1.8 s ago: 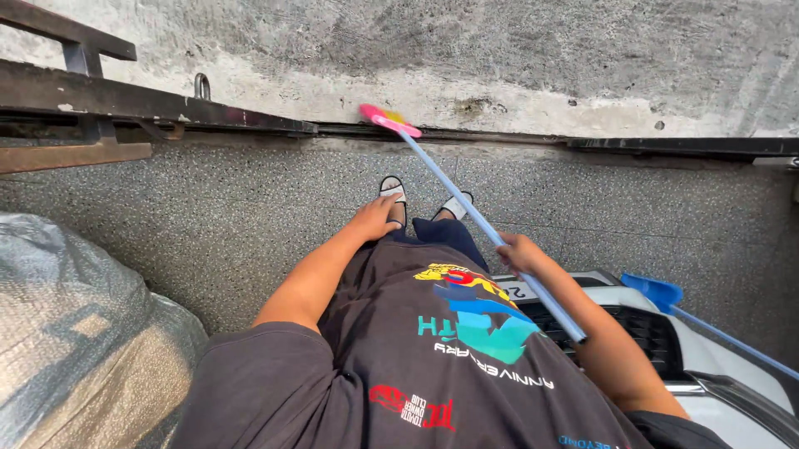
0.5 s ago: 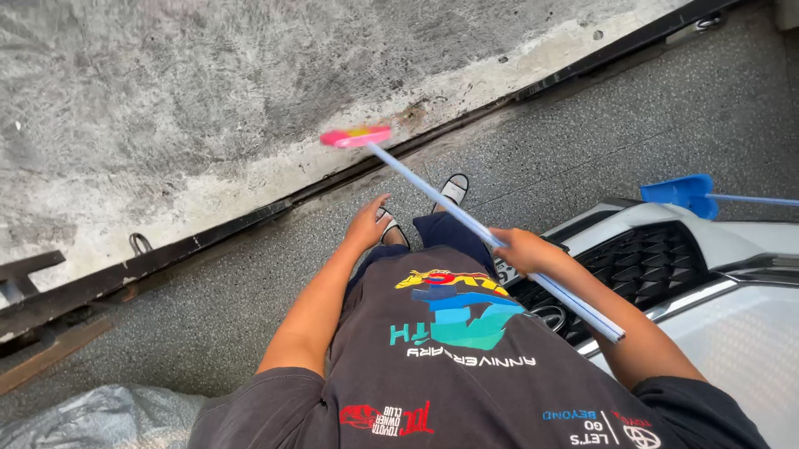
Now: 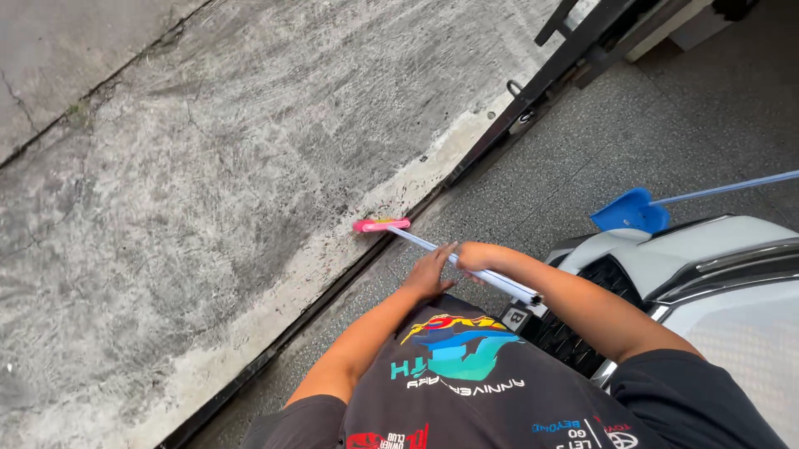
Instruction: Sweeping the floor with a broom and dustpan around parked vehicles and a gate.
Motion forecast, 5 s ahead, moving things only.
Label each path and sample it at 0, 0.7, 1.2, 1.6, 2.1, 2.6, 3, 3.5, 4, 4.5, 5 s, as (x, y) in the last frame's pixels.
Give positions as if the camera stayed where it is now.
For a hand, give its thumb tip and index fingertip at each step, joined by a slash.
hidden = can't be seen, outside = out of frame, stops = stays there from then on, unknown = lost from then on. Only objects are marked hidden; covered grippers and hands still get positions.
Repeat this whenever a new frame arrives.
pink broom with light blue handle: (434, 249) (447, 106) (467, 53) (551, 7) outside outside outside outside outside outside (643, 53)
black metal sliding gate: (549, 72) outside outside outside outside outside outside outside outside outside outside
left hand: (448, 286)/(453, 244) (465, 101)/(471, 98) (481, 53)/(488, 48) (560, 4)/(565, 0) outside outside outside outside outside outside (596, 66)/(587, 68)
right hand: (456, 268)/(459, 271) outside outside outside outside outside outside outside outside outside outside

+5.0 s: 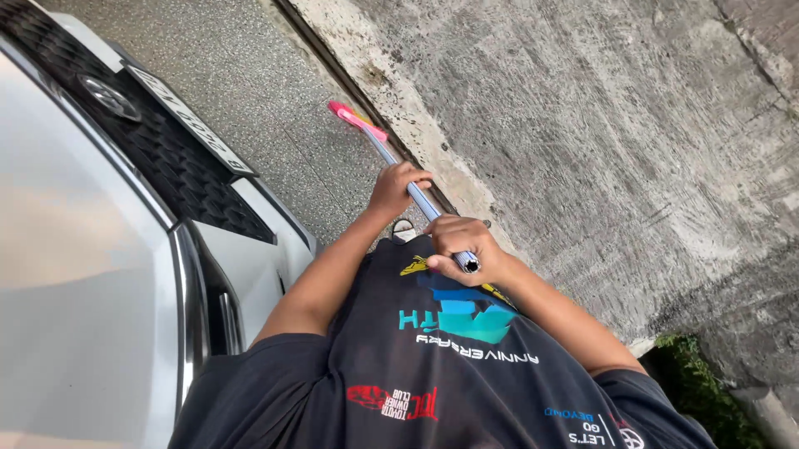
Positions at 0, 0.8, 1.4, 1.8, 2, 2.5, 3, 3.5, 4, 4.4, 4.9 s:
pink broom with light blue handle: (407, 185) outside outside outside outside outside outside outside outside (296, 32) (369, 72)
left hand: (431, 187)/(431, 180) (326, 43)/(330, 31) outside outside outside outside outside outside outside (314, 100)/(320, 103) (372, 151)/(382, 155)
right hand: (428, 264)/(455, 266) outside/(311, 9) outside outside outside outside outside outside outside (241, 46)/(258, 60) (258, 50)/(274, 68)

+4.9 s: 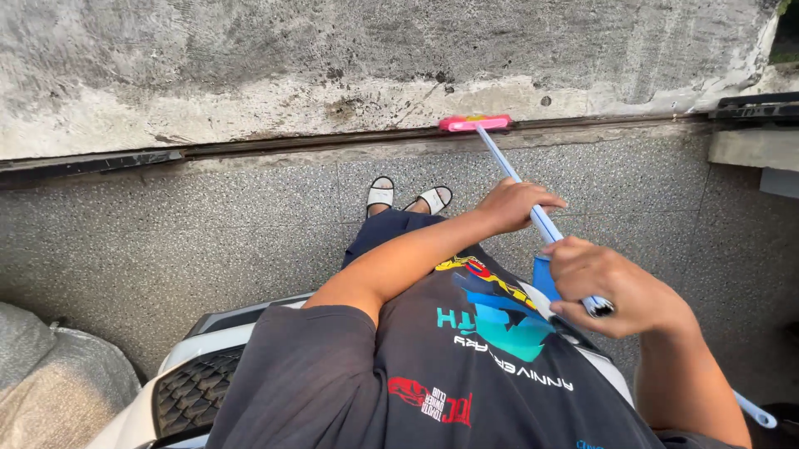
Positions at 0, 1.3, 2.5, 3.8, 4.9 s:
pink broom with light blue handle: (519, 185) (677, 189) (639, 182) outside outside
left hand: (547, 216)/(560, 210) (651, 231)/(703, 218) (620, 217)/(644, 215) outside outside
right hand: (552, 314)/(582, 313) outside (772, 266)/(784, 277) outside outside

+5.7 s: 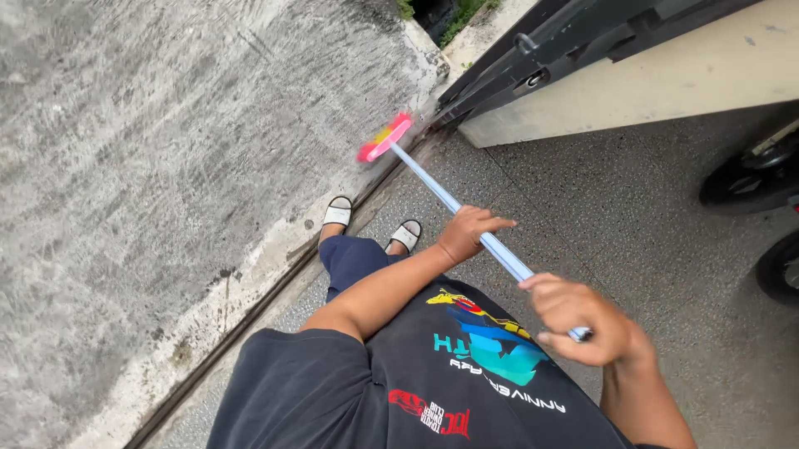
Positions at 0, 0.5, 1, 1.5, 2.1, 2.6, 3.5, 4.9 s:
pink broom with light blue handle: (462, 215) (443, 196) (406, 193) (384, 209) (361, 156) (399, 135) (431, 58) (431, 106)
left hand: (496, 230)/(512, 221) (458, 248)/(479, 245) (400, 242)/(406, 242) (372, 246)/(381, 250) (342, 192)/(352, 202) (371, 187)/(387, 195) (427, 117)/(452, 116) (414, 175)/(430, 182)
right hand: (538, 334)/(570, 328) (526, 321)/(514, 331) (441, 306)/(416, 300) (367, 342)/(350, 328) (329, 253)/(315, 246) (366, 237)/(347, 238) (431, 35)/(424, 48) (455, 162)/(420, 176)

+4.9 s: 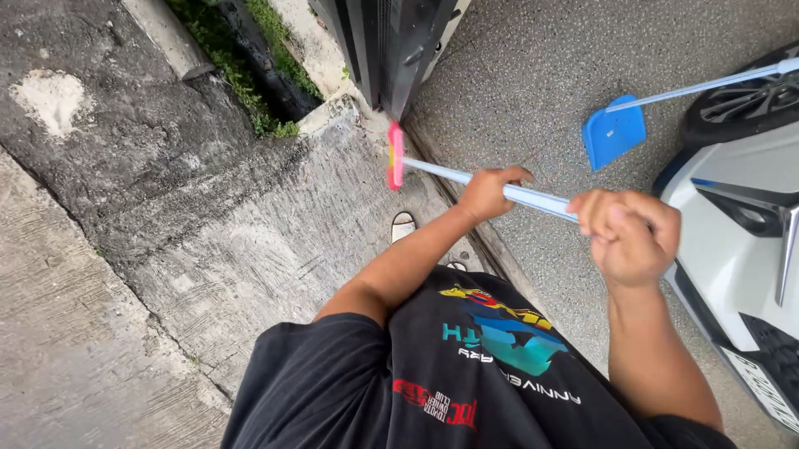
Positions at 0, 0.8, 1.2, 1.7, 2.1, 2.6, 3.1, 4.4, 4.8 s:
pink broom with light blue handle: (481, 183) (429, 216) (410, 245) (415, 223) (405, 225) (582, 383) (427, 258) (424, 234) (498, 245)
left hand: (514, 196)/(527, 184) (455, 240)/(465, 233) (441, 249)/(455, 237) (442, 221)/(450, 208) (425, 241)/(440, 227) (571, 400)/(594, 403) (433, 294)/(444, 289) (434, 261)/(448, 257) (497, 269)/(520, 263)
right hand: (600, 211)/(599, 240) (531, 280)/(525, 293) (539, 257)/(546, 273) (502, 287)/(526, 300) (467, 312)/(484, 320) outside (501, 369)/(498, 371) (439, 313)/(434, 311) (542, 353)/(538, 353)

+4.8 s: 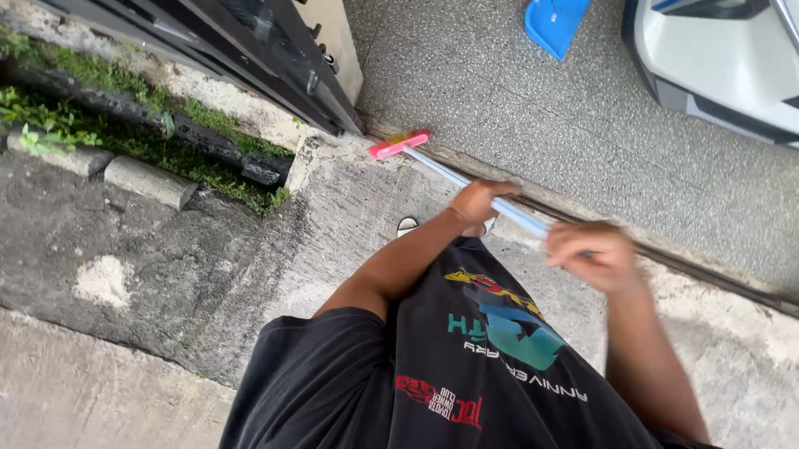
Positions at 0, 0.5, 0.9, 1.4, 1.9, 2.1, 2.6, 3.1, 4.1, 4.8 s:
pink broom with light blue handle: (474, 191) (461, 148) (470, 129) (461, 170) (419, 149) (476, 164) (467, 100) (534, 104) (541, 117) (486, 108)
left hand: (495, 209)/(511, 192) (500, 144)/(508, 126) (493, 119)/(494, 106) (466, 138)/(460, 128) (422, 121)/(405, 112) (469, 132)/(451, 130) (443, 75)/(431, 77) (488, 68)/(476, 72) (490, 77)/(476, 86) (445, 86)/(429, 91)
right hand: (551, 259)/(546, 261) (628, 119)/(625, 126) (581, 116)/(582, 124) (465, 79)/(458, 89) (513, 92)/(518, 103) (512, 77)/(500, 76) (499, 13)/outside outside outside outside

